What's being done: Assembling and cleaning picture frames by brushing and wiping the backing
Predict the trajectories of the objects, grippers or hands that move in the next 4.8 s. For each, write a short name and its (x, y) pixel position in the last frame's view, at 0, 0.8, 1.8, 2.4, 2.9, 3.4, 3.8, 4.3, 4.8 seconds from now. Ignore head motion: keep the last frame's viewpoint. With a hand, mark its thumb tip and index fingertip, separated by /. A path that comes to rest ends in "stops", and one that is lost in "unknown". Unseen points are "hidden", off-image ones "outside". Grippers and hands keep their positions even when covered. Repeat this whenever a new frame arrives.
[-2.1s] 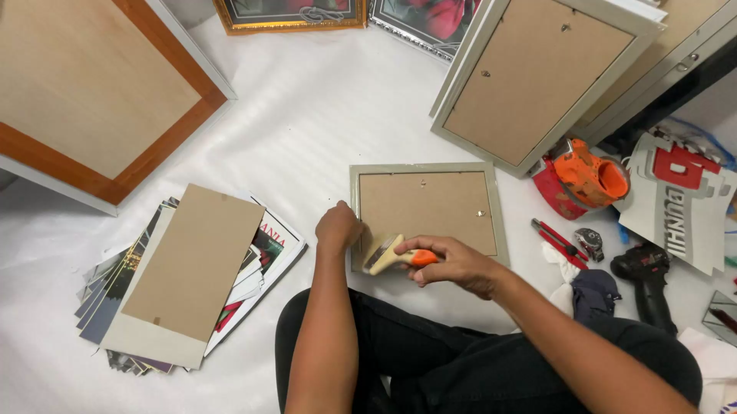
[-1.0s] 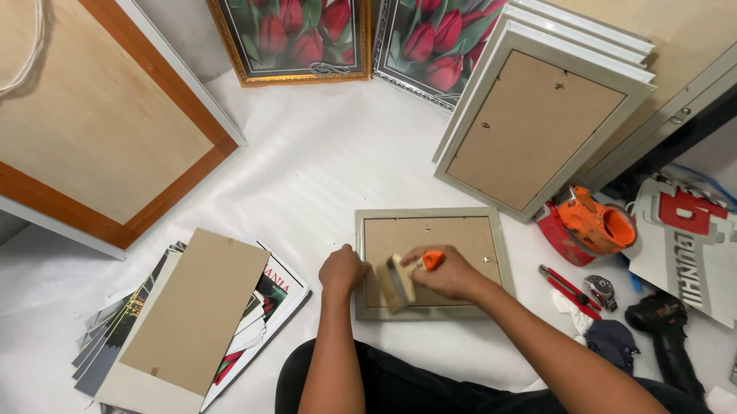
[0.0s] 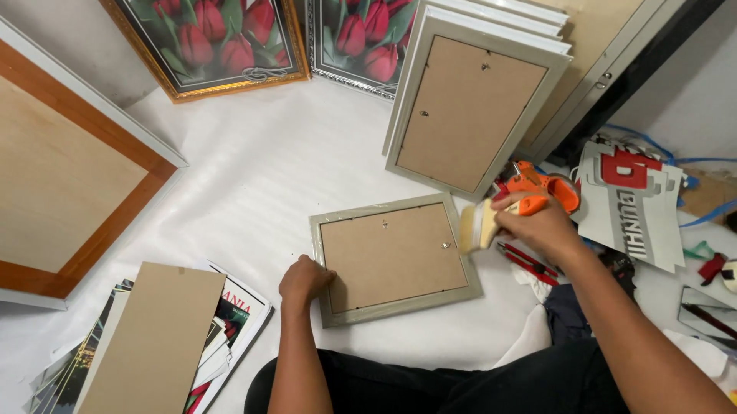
paintbrush with orange-tipped handle: (488, 221) (535, 292) (609, 305) stops
small silver picture frame: (393, 258) (391, 259) (372, 258) (404, 295) (417, 319) (422, 326) (428, 331) (399, 286) (416, 322)
left hand: (338, 275)/(313, 271) (330, 272)/(310, 274) (298, 253)/(284, 253) (330, 250)/(326, 249) (346, 257)/(345, 256) (352, 260)/(352, 259) (365, 266)/(363, 265) (325, 249)/(320, 245) (355, 254)/(354, 250)
right hand: (497, 220)/(494, 205) (477, 247)/(493, 240) (453, 268)/(442, 231) (482, 317)/(465, 305) (477, 369)/(452, 351) (458, 378)/(444, 362) (460, 387)/(441, 364) (448, 301)/(431, 297) (435, 384)/(420, 361)

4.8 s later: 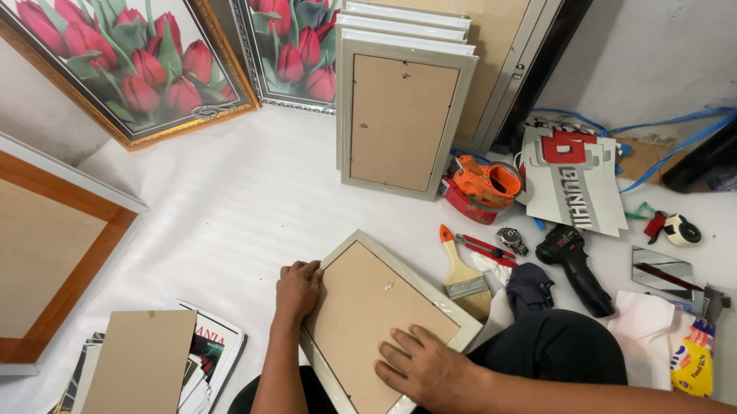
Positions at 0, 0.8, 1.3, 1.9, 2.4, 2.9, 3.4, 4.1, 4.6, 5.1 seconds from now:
small silver picture frame: (380, 324) (378, 336) (376, 332) (376, 308) (383, 313) (382, 309) (382, 309) (382, 309) (382, 309) (377, 295)
left hand: (318, 269)/(318, 265) (299, 271)/(275, 294) (316, 296)/(299, 309) (321, 272)/(317, 268) (328, 282)/(318, 275) (345, 270)/(315, 239) (347, 274)/(307, 230) (316, 258)/(298, 243) (306, 300)/(304, 280) (329, 295)/(322, 300)
right hand: (397, 381)/(380, 362) (393, 392)/(372, 374) (393, 337)/(393, 291) (412, 290)/(433, 277) (423, 281)/(428, 245) (396, 257)/(415, 216) (424, 245)/(427, 197) (408, 240)/(434, 215) (448, 285)/(432, 250) (414, 277)/(431, 270)

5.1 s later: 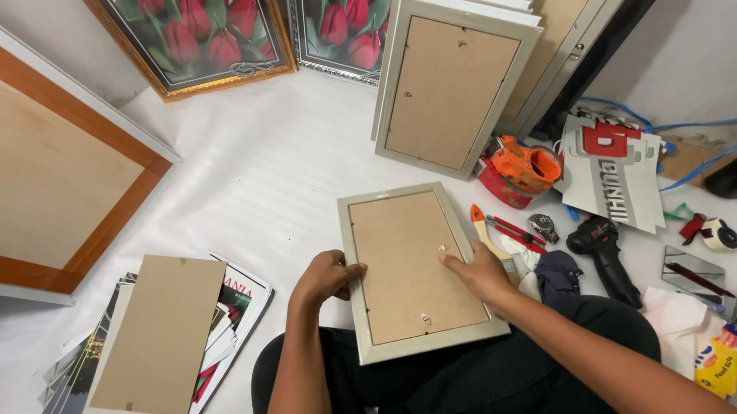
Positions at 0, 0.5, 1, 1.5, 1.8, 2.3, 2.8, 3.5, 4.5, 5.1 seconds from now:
paintbrush with orange-tipped handle: (489, 245) (489, 245) (489, 245) (483, 258) (496, 263) (496, 263) (500, 273) (398, 260) (326, 217) (474, 252)
small silver picture frame: (415, 268) (375, 223) (377, 232) (371, 229) (382, 233) (393, 245) (393, 246) (385, 246) (386, 243) (392, 246)
left hand: (361, 265)/(351, 270) (373, 256)/(375, 283) (390, 267)/(398, 279) (317, 249)/(291, 252) (321, 250)/(301, 256) (329, 261)/(313, 275) (327, 262)/(312, 273) (331, 267)/(317, 277) (330, 266)/(314, 270) (333, 263)/(313, 262)
right hand: (445, 258)/(461, 254) (405, 207)/(395, 176) (384, 217)/(375, 182) (468, 239)/(469, 219) (457, 213)/(465, 166) (466, 199)/(497, 143) (488, 258)/(499, 247) (410, 258)/(407, 246) (341, 213)/(340, 204) (468, 251)/(465, 243)

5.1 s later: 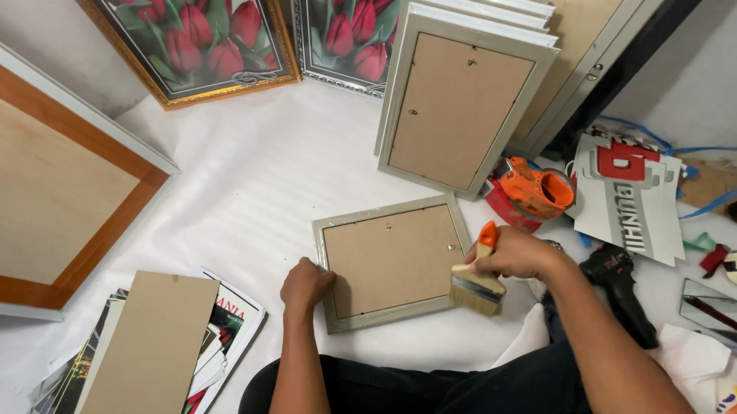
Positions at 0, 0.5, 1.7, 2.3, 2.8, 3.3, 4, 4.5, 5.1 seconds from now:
paintbrush with orange-tipped handle: (480, 276) (495, 250) (514, 281) stops
small silver picture frame: (394, 261) (395, 261) (383, 255) (427, 328) (446, 335) (464, 226) (430, 185) (415, 171) (400, 192)
left hand: (334, 276)/(313, 274) (333, 274)/(314, 272) (330, 251)/(301, 264) (375, 256)/(365, 270) (360, 246)/(361, 261) (344, 232)/(336, 243) (349, 235)/(338, 246) (352, 236)/(339, 246) (358, 232)/(352, 236)
right hand: (474, 269)/(471, 260) (493, 241)/(495, 230) (465, 267)/(448, 230) (457, 384)/(438, 368) (496, 381)/(470, 356) (493, 243)/(476, 224) (443, 202)/(455, 195) (431, 175)/(431, 159) (417, 208)/(421, 193)

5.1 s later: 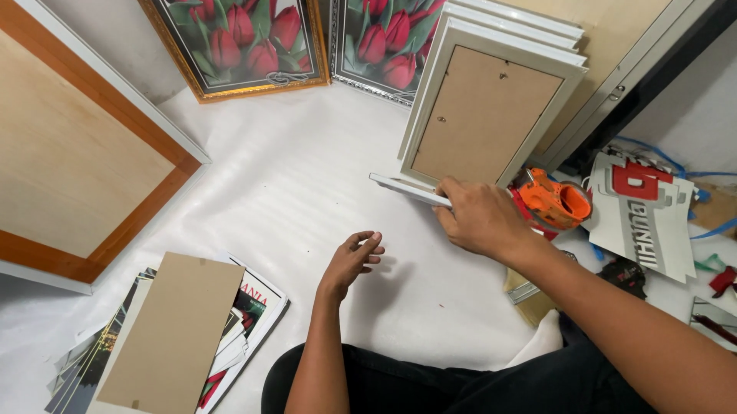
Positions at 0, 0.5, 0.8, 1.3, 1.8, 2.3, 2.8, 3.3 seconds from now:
small silver picture frame: (428, 195) (421, 233) (434, 202) (479, 138) (477, 126) (474, 129) (439, 199) (445, 222)
small silver picture frame: (486, 121) (486, 121) (486, 121) (486, 121) (486, 121) (486, 121) (445, 173) (455, 179)
left hand: (382, 231)/(373, 237) (333, 216)/(370, 231) (386, 238)/(367, 229) (408, 258)/(374, 244) (407, 260)/(373, 249) (427, 249)/(393, 224) (454, 186)/(412, 186) (437, 218)/(398, 221)
right hand: (444, 211)/(447, 198) (408, 281)/(410, 261) (442, 213)/(453, 204) (494, 93)/(513, 74) (508, 65)/(524, 43) (518, 75)/(504, 62) (468, 211)/(455, 185) (503, 188)/(492, 179)

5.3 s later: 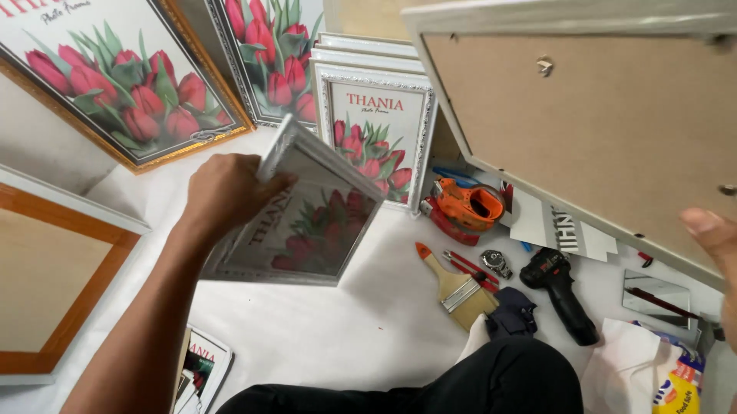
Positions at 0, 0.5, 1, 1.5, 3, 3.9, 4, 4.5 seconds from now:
small silver picture frame: (299, 216) (273, 289) (269, 293) (276, 304) (335, 271) (351, 289) stops
small silver picture frame: (599, 127) (368, 179) (370, 152) (379, 136) stops
left hand: (292, 179)/(258, 187) (249, 247)/(225, 275) (240, 251)/(220, 284) (244, 273)/(231, 295) (259, 273)/(261, 269) (300, 298)/(283, 333) (300, 298)/(281, 332) (293, 303)/(272, 325)
right hand: (667, 241)/(695, 199) (401, 175)/(396, 159) (395, 123)/(389, 105) (398, 153)/(393, 113) (401, 237)/(394, 209) (407, 267)/(419, 265) (411, 267)/(422, 268) (447, 261)/(455, 246)

